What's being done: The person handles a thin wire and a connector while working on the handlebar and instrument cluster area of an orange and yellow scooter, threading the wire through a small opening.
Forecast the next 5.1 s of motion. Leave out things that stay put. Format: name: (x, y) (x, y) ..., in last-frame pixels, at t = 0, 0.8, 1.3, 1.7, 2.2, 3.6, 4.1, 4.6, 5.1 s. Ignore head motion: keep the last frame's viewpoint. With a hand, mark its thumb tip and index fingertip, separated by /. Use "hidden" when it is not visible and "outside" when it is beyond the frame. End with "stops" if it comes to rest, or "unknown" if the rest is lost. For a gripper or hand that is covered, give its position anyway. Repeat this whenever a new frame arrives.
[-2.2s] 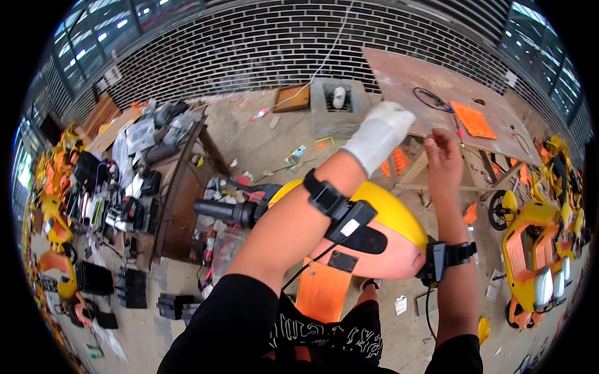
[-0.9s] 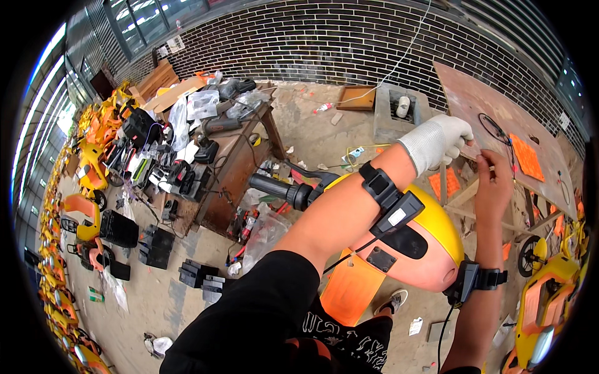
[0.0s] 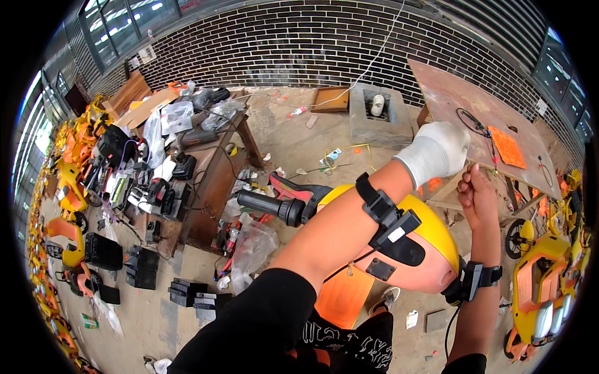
dark grey angle grinder: (197, 137) (197, 137) (197, 137) (197, 137) (193, 139) (222, 78) (209, 91) (201, 100) (218, 121)
thin metal wire: (470, 163) (401, 61) hidden hidden hidden hidden hidden hidden hidden
left hand: (464, 152)/(456, 152) (389, 64)/(390, 69) (168, 285)/(172, 285) (204, 345)/(206, 346) (203, 322)/(205, 324) (175, 251)/(177, 253) (173, 183)/(175, 185) (177, 173)/(178, 176) (167, 294)/(171, 298)
right hand: (479, 164)/(470, 172) (417, 178)/(412, 182) (343, 202)/(346, 188) (317, 172)/(322, 173) (204, 142)/(203, 136) (226, 75)/(217, 85) (206, 90)/(200, 100) (197, 93)/(194, 101) (214, 131)/(229, 127)

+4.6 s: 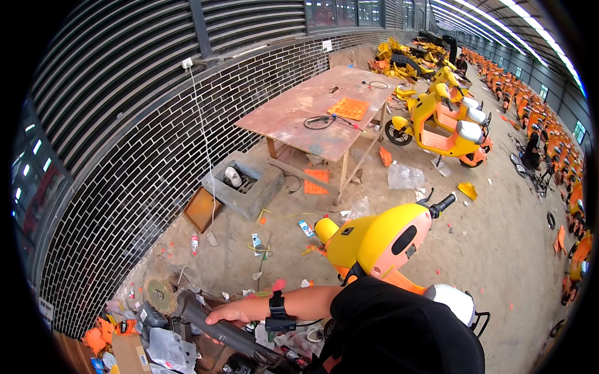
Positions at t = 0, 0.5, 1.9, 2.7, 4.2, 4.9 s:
dark grey angle grinder: (210, 321) (201, 320) (213, 354) stops
orange and yellow scooter: (388, 247) (388, 247) (388, 247) (388, 247) (388, 247) (378, 259)
left hand: outside outside outside (363, 349)/(360, 349) (310, 312)/(303, 308) (323, 307)/(319, 306)
right hand: (206, 321)/(204, 329) (221, 325)/(220, 311) (238, 340)/(241, 330) (433, 282)/(429, 278) (442, 268)/(443, 259) (420, 194)/(422, 199)

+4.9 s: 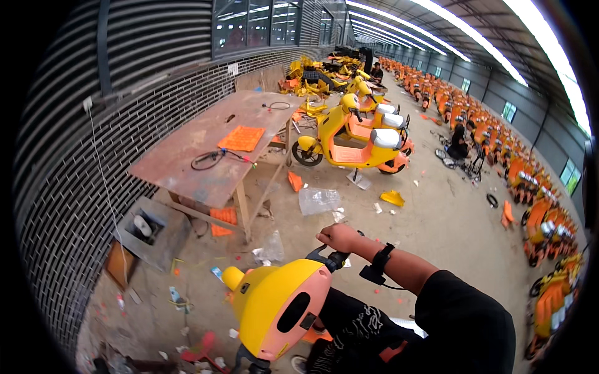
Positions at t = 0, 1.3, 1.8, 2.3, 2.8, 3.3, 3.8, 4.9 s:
thin metal wire: hidden hidden hidden (240, 286) (210, 288) (212, 253) (235, 237) (241, 246)
orange and yellow scooter: (290, 311) (275, 323) (288, 322) (297, 303) (310, 306) stops
left hand: outside outside outside (230, 290)/(221, 289) (212, 302)/(209, 299) (215, 286)/(210, 284) (232, 251)/(230, 248) (234, 259)/(235, 258)
right hand: (318, 239)/(325, 242) (266, 234)/(270, 235) (271, 235)/(270, 235) (273, 225)/(278, 222) (212, 272)/(201, 266) (225, 230)/(221, 223) (251, 212)/(244, 214) (256, 240)/(253, 234)

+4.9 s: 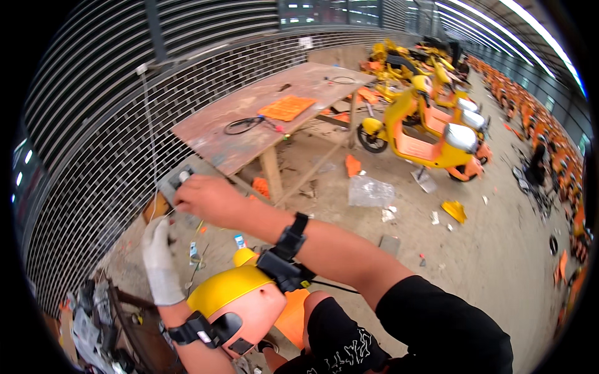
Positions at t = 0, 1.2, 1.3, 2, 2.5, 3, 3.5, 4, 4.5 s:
thin metal wire: (170, 211) (164, 207) (166, 206) (174, 215) (176, 217) (175, 217) (182, 220) (193, 219) (204, 218)
left hand: (162, 223)/(170, 222) (153, 221)/(147, 216) (149, 222)/(144, 217) (175, 219)/(184, 217) (169, 221)/(174, 218) (175, 224)/(180, 225) (179, 225)/(178, 225) (179, 227)/(176, 223) (201, 224)/(200, 225)
right hand: (184, 210)/(182, 202) (189, 209)/(194, 203) (188, 210)/(193, 203) (185, 223)/(186, 214) (184, 222)/(183, 212) (185, 224)/(186, 215) (186, 220)/(194, 225) (184, 221)/(194, 228) (208, 214)/(216, 224)

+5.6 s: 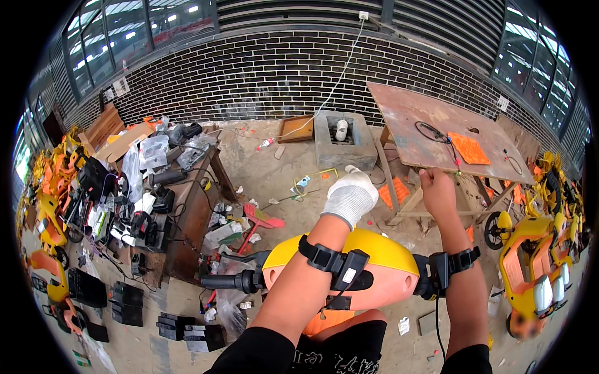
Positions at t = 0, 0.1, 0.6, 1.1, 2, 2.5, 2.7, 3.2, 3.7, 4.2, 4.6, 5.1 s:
left hand: (364, 190)/(344, 167) (363, 187)/(343, 166) (345, 178)/(326, 163) (327, 171)/(323, 175) (356, 169)/(360, 160) (381, 176)/(382, 161) (385, 171)/(382, 162) (380, 163)/(379, 165) (385, 167)/(386, 173) (386, 175)/(386, 176) (395, 174)/(392, 174) (393, 174)/(394, 178)
right hand: (423, 172)/(428, 180) (422, 172)/(427, 180) (415, 175)/(420, 181) (399, 177)/(403, 183) (401, 184)/(408, 192) (387, 175)/(393, 177) (388, 170)/(393, 172) (394, 172)/(397, 165) (395, 176)/(398, 170) (396, 170)/(400, 174) (415, 159)/(416, 174) (427, 153)/(419, 160)

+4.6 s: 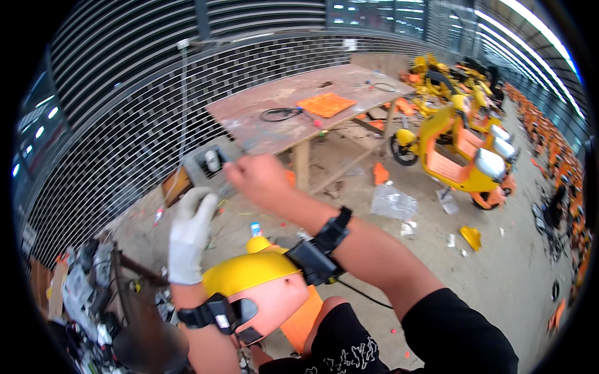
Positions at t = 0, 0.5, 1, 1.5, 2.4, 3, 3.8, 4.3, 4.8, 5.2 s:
thin metal wire: hidden (222, 181) (218, 185) (229, 183) (215, 173) (227, 174) (216, 182) (205, 185) (203, 187) (202, 196)
left hand: (212, 197)/(215, 196) (214, 197)/(221, 198) (208, 196)/(215, 198) (221, 198)/(219, 196) (203, 190)/(211, 191) (217, 194)/(218, 194) (212, 192)/(217, 189) (201, 191)/(208, 191) (198, 191)/(202, 195) (198, 196)/(197, 206)
right hand: (227, 168)/(244, 176) (232, 155)/(235, 164) (225, 174)/(229, 177) (236, 168)/(245, 183) (220, 180)/(219, 175) (225, 185)/(230, 190) (221, 178)/(223, 181) (211, 188)/(214, 187) (210, 190)/(210, 188) (207, 197)/(204, 195)

